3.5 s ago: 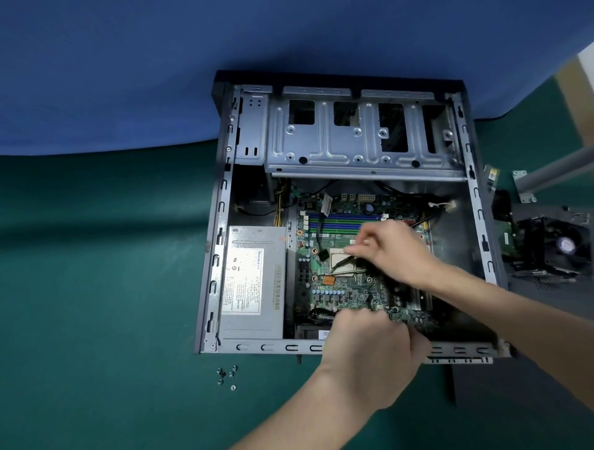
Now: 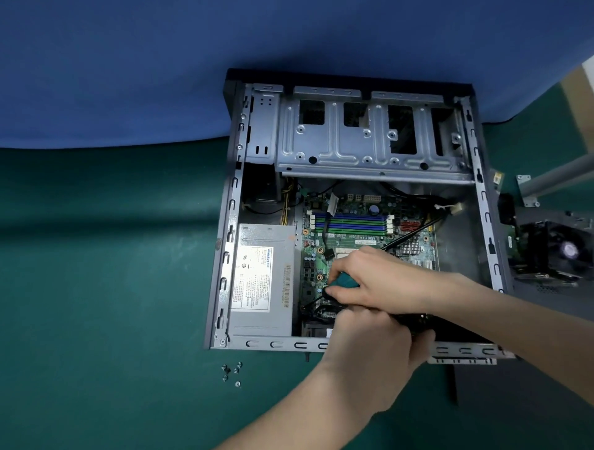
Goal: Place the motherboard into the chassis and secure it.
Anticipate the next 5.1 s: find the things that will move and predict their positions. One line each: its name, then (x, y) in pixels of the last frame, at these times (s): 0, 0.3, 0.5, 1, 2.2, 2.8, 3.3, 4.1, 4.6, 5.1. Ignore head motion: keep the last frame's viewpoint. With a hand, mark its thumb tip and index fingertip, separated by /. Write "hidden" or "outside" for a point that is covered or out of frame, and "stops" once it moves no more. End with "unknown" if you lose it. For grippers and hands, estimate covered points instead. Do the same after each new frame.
teal-handled screwdriver: hidden hidden hidden (325, 273) (315, 279) (312, 282) (311, 274) (309, 282) (317, 276) (312, 277)

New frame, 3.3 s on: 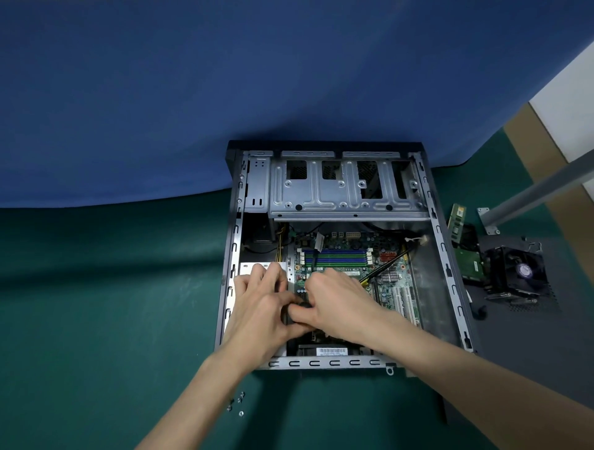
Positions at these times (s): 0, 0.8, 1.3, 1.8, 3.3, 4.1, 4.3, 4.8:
teal-handled screwdriver: (304, 304) (305, 313) (310, 308) (308, 309) (309, 313) (310, 317) stops
left hand: (319, 325)/(299, 312) (317, 329)/(294, 319) (315, 327)/(295, 314) (324, 334)/(297, 318) (324, 338)/(298, 321) (307, 330)/(295, 322) (322, 335)/(298, 321) (318, 328)/(299, 320)
right hand: (290, 308)/(318, 307) (288, 312)/(314, 312) (288, 312)/(320, 308) (291, 312)/(322, 313) (294, 317)/(322, 316) (289, 318)/(320, 317) (291, 310)/(323, 313) (293, 320)/(317, 318)

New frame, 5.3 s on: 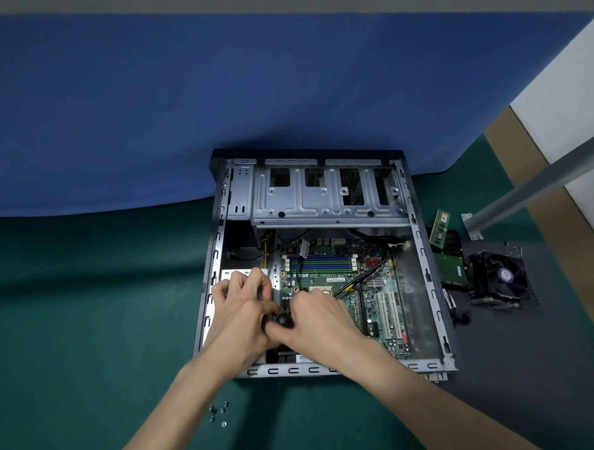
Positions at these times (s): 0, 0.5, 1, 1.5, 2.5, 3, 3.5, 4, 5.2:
teal-handled screwdriver: (283, 320) (287, 322) (291, 324) (292, 320) (290, 318) (300, 310) (292, 318) (298, 310) hidden
left hand: (287, 333)/(277, 327) (305, 342)/(278, 327) (293, 334)/(281, 325) (296, 337)/(281, 325) (299, 338)/(293, 314) (272, 305)/(281, 289) (320, 344)/(303, 279) (310, 337)/(288, 309) (303, 344)/(284, 326)
right hand: (268, 320)/(298, 325) (266, 320)/(299, 323) (270, 327)/(297, 324) (270, 321)/(303, 321) (271, 319)/(302, 321) (276, 298)/(312, 323) (288, 289)/(309, 318) (278, 302)/(310, 320) (273, 318)/(301, 324)

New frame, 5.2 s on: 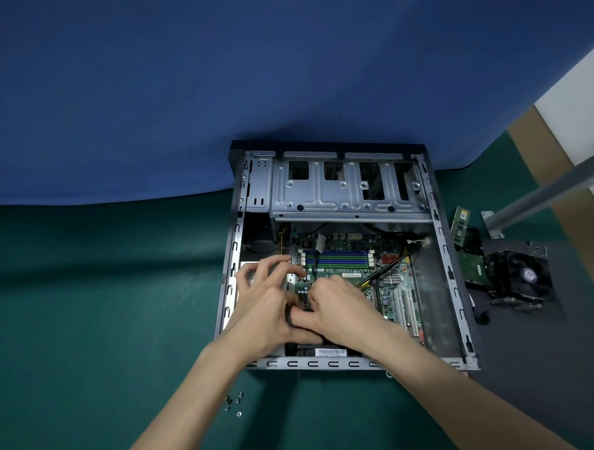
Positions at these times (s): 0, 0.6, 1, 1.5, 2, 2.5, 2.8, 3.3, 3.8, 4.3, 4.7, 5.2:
teal-handled screwdriver: hidden hidden (315, 316) (412, 246) (543, 319) (462, 333) (485, 328) (525, 285) (461, 275) (447, 274) (430, 275) (430, 275)
small metal screw: hidden hidden hidden hidden hidden hidden hidden hidden (422, 241) (407, 239) (403, 243) (397, 247)
left hand: (323, 338)/(302, 319) (312, 331)/(312, 290) (291, 315)/(308, 273) (333, 270)/(344, 259) (483, 312)/(459, 328) (480, 310)/(454, 329) (465, 301)/(456, 308) (499, 261)/(494, 258) (437, 247)/(432, 239) (412, 242)/(415, 236) (393, 239)/(401, 243) (401, 247)/(401, 244)
right hand: (291, 310)/(321, 317) (286, 305)/(318, 312) (303, 294)/(338, 309) (451, 244)/(442, 237) (513, 294)/(520, 299) (465, 344)/(458, 332) (467, 329)/(477, 335) (479, 256)/(479, 264) (429, 248)/(428, 253) (413, 242)/(413, 253) (400, 244)/(406, 250) (404, 244)/(400, 251)

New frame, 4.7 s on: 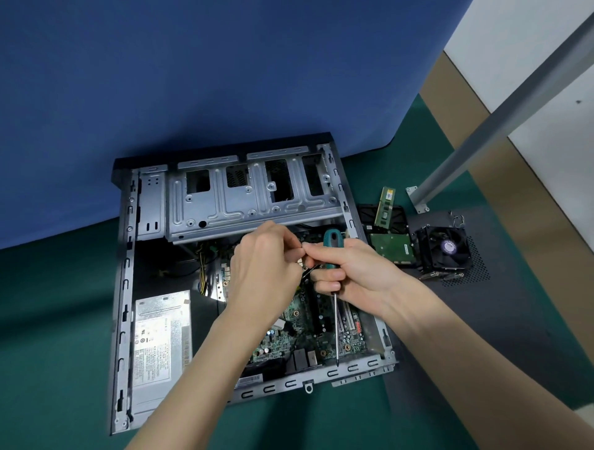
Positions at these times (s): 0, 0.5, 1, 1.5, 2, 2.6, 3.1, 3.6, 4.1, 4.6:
teal-handled screwdriver: (334, 278) (337, 277) (379, 241) (379, 244) (378, 242) (378, 243) (386, 242) (316, 221) (318, 302) (332, 316)
small metal screw: (307, 247) (307, 250) hidden hidden hidden hidden (349, 336) hidden hidden hidden
left hand: (294, 247)/(300, 250) (304, 253)/(304, 249) (339, 344)/(340, 339) (345, 347)/(343, 345) (346, 337)/(343, 337) (344, 340)/(348, 331) (341, 333)/(347, 324) (338, 230)/(330, 212) (333, 322)/(314, 297) (346, 334)/(346, 326)
right hand: (301, 250)/(308, 256) (307, 249)/(305, 256) (360, 225)/(375, 251) (359, 225)/(374, 248) (360, 225)/(374, 248) (359, 226)/(374, 247) (363, 222)/(381, 250) (358, 183)/(333, 161) (359, 255)/(367, 234) (358, 255)/(367, 236)

